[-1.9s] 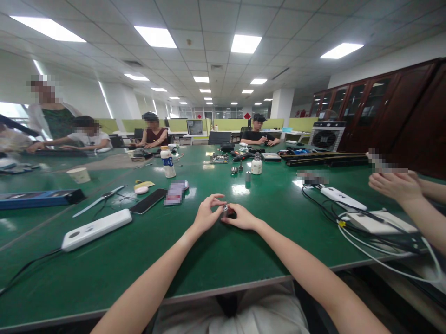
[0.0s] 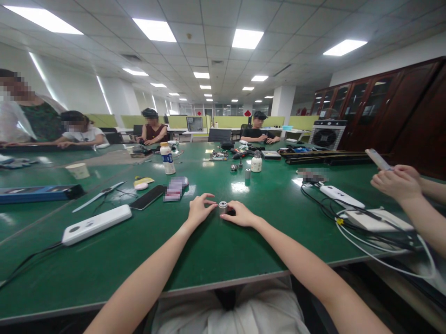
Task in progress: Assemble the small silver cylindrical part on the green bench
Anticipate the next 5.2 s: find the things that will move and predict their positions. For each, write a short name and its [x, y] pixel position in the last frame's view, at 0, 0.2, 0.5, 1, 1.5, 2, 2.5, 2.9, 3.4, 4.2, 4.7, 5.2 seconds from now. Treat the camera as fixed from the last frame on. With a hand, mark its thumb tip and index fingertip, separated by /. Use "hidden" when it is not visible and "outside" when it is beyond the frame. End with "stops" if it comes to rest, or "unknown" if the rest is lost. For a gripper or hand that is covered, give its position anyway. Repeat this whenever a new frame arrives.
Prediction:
left hand: [217, 204]/[214, 197] [221, 199]/[218, 192] [226, 202]/[223, 195] [224, 203]/[225, 196] [225, 204]/[224, 195] [224, 202]/[223, 194] [222, 198]/[219, 190] [215, 207]/[214, 200] [223, 201]/[220, 194] stops

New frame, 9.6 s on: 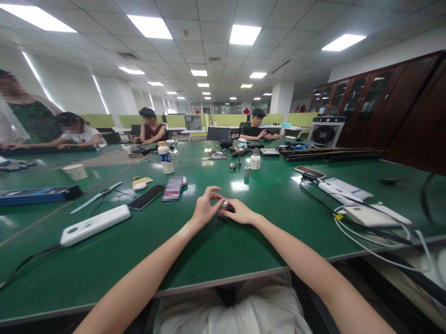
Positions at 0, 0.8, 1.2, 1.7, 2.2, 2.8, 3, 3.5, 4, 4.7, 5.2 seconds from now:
left hand: [224, 199]/[221, 190] [226, 204]/[219, 192] [231, 216]/[226, 205] [232, 217]/[227, 206] stops
right hand: [219, 214]/[221, 210] [224, 207]/[222, 191] [223, 203]/[220, 195] [224, 205]/[220, 198] [234, 200]/[234, 196] [225, 198]/[225, 195] [224, 202]/[223, 200] [223, 202]/[224, 195] [231, 206]/[230, 202] [225, 203]/[222, 199] [226, 199]/[225, 194]

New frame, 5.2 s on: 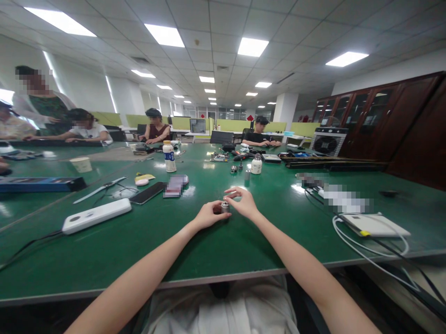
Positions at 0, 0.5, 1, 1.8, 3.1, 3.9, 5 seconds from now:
right hand: [226, 199]/[225, 193] [234, 198]/[236, 197] [233, 206]/[232, 199] [225, 202]/[222, 197] [231, 192]/[235, 197] [225, 200]/[223, 201] [226, 199]/[226, 197]

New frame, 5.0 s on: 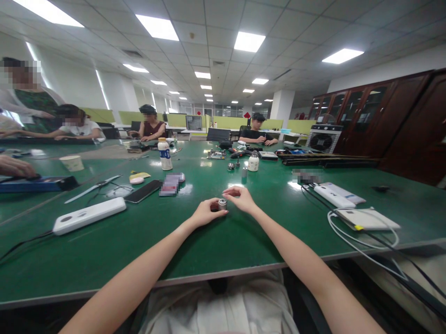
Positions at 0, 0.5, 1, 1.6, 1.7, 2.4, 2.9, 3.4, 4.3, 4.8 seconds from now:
right hand: [223, 197]/[222, 194] [220, 199]/[221, 198] [222, 197]/[222, 194] [224, 197]/[221, 194] [223, 199]/[219, 195] [224, 195]/[219, 193] [222, 197]/[221, 193] [231, 203]/[230, 199] [220, 200]/[220, 199] [218, 201]/[220, 198]

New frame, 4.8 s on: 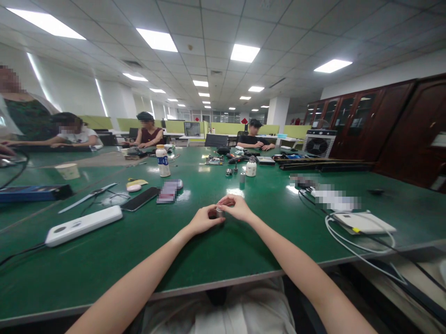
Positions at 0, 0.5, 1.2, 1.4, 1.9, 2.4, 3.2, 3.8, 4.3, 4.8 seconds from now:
right hand: [217, 207]/[218, 205] [219, 207]/[218, 202] [231, 207]/[228, 204] [230, 205]/[228, 203] [217, 206]/[219, 204] [220, 206]/[218, 200] [227, 204]/[226, 201] [217, 206]/[218, 204] [219, 206]/[218, 204] [220, 203]/[218, 200]

